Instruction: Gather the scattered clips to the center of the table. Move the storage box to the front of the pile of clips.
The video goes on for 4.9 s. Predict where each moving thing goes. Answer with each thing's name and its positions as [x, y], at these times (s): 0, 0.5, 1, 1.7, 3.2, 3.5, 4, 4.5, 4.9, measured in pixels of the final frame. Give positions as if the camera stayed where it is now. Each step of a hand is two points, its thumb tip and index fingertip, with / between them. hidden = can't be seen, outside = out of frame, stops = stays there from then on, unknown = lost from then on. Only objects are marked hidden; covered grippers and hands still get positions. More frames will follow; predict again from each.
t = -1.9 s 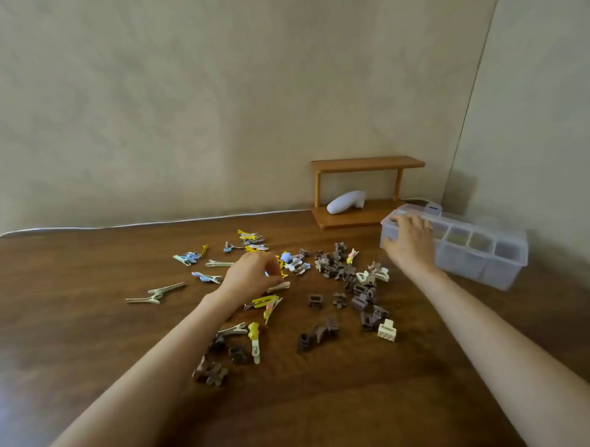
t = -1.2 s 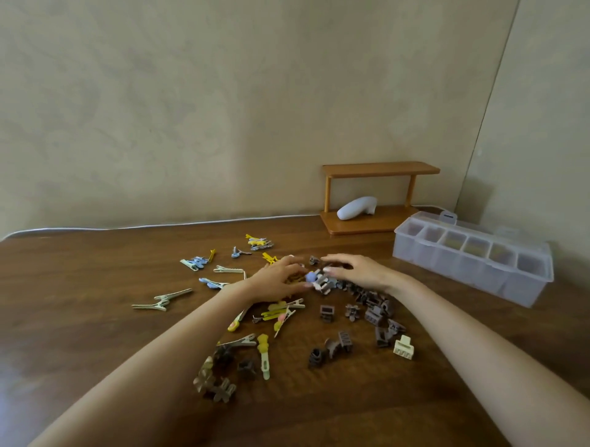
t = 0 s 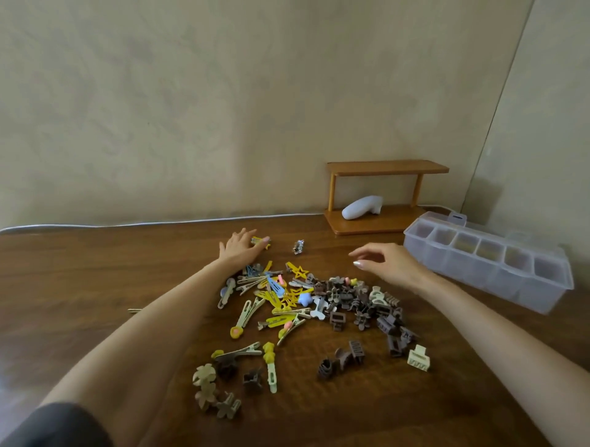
clear plastic storage box: [486, 260] [486, 260] [486, 260] [486, 260] [421, 255] [373, 253] [360, 252] stops
pile of assorted hair clips: [309, 313] [309, 315] [309, 319] [295, 330] [307, 344] [310, 352] stops
left hand: [268, 239]/[256, 232] [327, 263]/[329, 267] [213, 278]/[211, 258] [284, 313]/[277, 275] [330, 304]/[337, 297] [332, 299]/[341, 294] [277, 279]/[290, 274] [304, 290]/[303, 284] [304, 314]/[308, 300]
right hand: [354, 262]/[346, 254] [363, 275]/[356, 267] [379, 284]/[377, 265] [314, 286]/[316, 265] [408, 254]/[386, 243] [367, 259]/[340, 249] [360, 259]/[336, 248] [353, 265]/[337, 252] [316, 302]/[316, 298]

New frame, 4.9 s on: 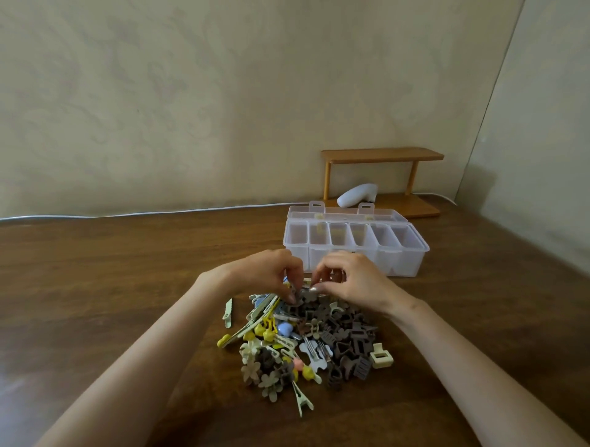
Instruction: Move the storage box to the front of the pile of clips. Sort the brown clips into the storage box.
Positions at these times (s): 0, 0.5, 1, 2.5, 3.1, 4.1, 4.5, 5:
small brown claw clip: hidden hidden hidden [315, 242] hidden [297, 229] hidden hidden
small cream claw clip: hidden hidden hidden [350, 287] [350, 287] [351, 295] [351, 300] [344, 289]
left hand: [298, 300]/[303, 286] [318, 300]/[317, 285] [310, 278]/[310, 275] [278, 227]/[276, 223] [304, 257]/[301, 253] [295, 219]/[290, 224] [285, 222]/[282, 221] [301, 282]/[297, 278]
right hand: [310, 288]/[310, 284] [323, 301]/[320, 295] [327, 306]/[326, 297] [317, 237]/[317, 238] [324, 243]/[324, 244] [336, 289]/[340, 285] [343, 302]/[346, 294] [339, 286]/[343, 283]

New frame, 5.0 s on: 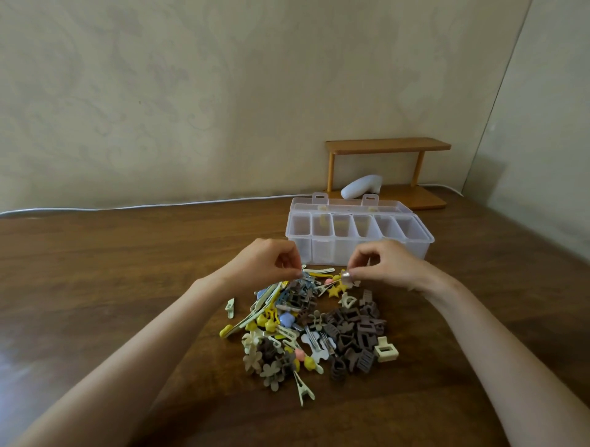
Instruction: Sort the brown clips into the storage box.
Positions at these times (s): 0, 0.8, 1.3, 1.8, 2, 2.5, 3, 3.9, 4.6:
small cream claw clip: [347, 279] [293, 245] [293, 245] [293, 245] [293, 245] hidden hidden hidden hidden
small taupe claw clip: hidden hidden [315, 324] [315, 324] [311, 320] [320, 268] [298, 214] [298, 250] [298, 250]
left hand: [304, 273]/[300, 270] [296, 282]/[299, 277] [321, 313]/[327, 297] [308, 317]/[319, 293] [306, 308]/[314, 283] [322, 272]/[317, 269] [296, 212]/[292, 212] [276, 265]/[280, 255] [272, 268]/[274, 259]
right hand: [342, 277]/[347, 275] [295, 212]/[296, 215] [327, 272]/[325, 270] [317, 319]/[315, 306] [311, 324]/[309, 309] [315, 280]/[317, 256] [330, 264]/[327, 260] [261, 341]/[246, 335] [289, 341]/[274, 327]

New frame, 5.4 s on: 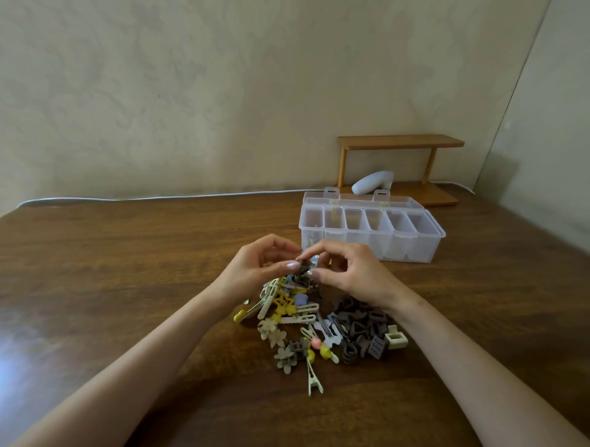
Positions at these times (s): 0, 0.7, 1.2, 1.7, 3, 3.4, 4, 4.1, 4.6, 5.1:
dark brown flower clip: [304, 267] [317, 223] [317, 223] [317, 223] [317, 223] hidden hidden hidden hidden hidden
cream flower clip: [267, 328] [267, 328] [267, 328] [278, 316] [311, 223] stops
tan flower clip: [277, 338] [277, 338] [277, 338] [277, 338] [277, 338] [277, 338] [282, 332] [285, 323] [306, 262] [310, 216]
left hand: [300, 266]/[301, 252] [310, 204]/[302, 197] [274, 236]/[275, 230] [280, 254]/[280, 251] [306, 203]/[298, 201] [286, 235]/[284, 228] [284, 257]/[285, 253] [284, 257]/[285, 253] [303, 267]/[301, 260] [311, 214]/[301, 213]
right hand: [307, 273]/[299, 259] [312, 266]/[307, 261] [291, 301]/[264, 302] [278, 319]/[268, 306] [312, 255]/[311, 257] [283, 312]/[276, 297] [277, 336]/[273, 320] [278, 330]/[280, 312] [307, 271]/[306, 256] [324, 254]/[317, 244]

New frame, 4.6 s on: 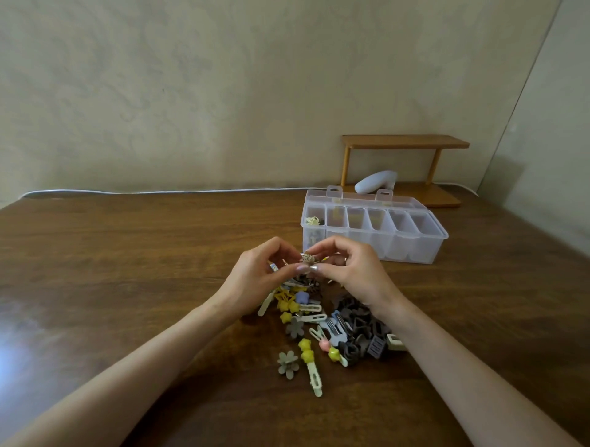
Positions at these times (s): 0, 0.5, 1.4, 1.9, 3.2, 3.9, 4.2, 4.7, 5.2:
tan flower clip: [308, 260] [312, 214] [318, 222] hidden hidden hidden hidden hidden hidden
gray-brown flower clip: [295, 328] [295, 328] [295, 328] [295, 328] [307, 200] [318, 214] stops
olive flower clip: [289, 364] [289, 364] [289, 364] [289, 364] [289, 364] [289, 364] [289, 364] [286, 329] [314, 262]
left hand: [304, 265]/[302, 258] [313, 212]/[303, 210] [298, 210]/[315, 212] [286, 226]/[304, 225] [308, 203]/[303, 194] [304, 203]/[305, 199] [294, 235]/[294, 230] [287, 249]/[289, 245] [319, 268]/[309, 262]
right hand: [308, 269]/[307, 254] [326, 252]/[318, 242] [329, 248]/[319, 248] [296, 303]/[288, 295] [329, 251]/[323, 248] [318, 259]/[312, 254] [286, 337]/[273, 315] [280, 344]/[274, 323] [304, 271]/[314, 253]

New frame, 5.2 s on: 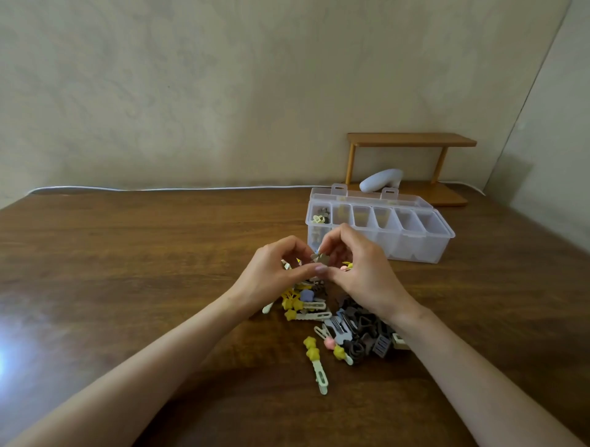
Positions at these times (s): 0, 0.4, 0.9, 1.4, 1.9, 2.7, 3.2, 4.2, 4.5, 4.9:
olive flower clip: [320, 260] [307, 215] [322, 215] [323, 215] [323, 216] hidden hidden hidden hidden hidden
dark brown claw clip: hidden hidden hidden hidden hidden [344, 299] [347, 296] [333, 214] hidden hidden
left hand: [324, 266]/[314, 260] [309, 220]/[301, 214] [303, 199]/[318, 205] [305, 207]/[324, 211] [303, 211]/[323, 210] [318, 222]/[331, 213] [338, 241]/[342, 238] [329, 220]/[327, 209] [340, 209]/[336, 193] [355, 232]/[355, 223]
right hand: [309, 269]/[319, 251] [333, 250]/[332, 233] [348, 240]/[343, 230] [348, 242]/[341, 234] [345, 244]/[337, 240] [339, 302]/[336, 291] [350, 296]/[347, 287] [374, 238]/[371, 236] [379, 242]/[376, 241] [379, 276]/[377, 271]

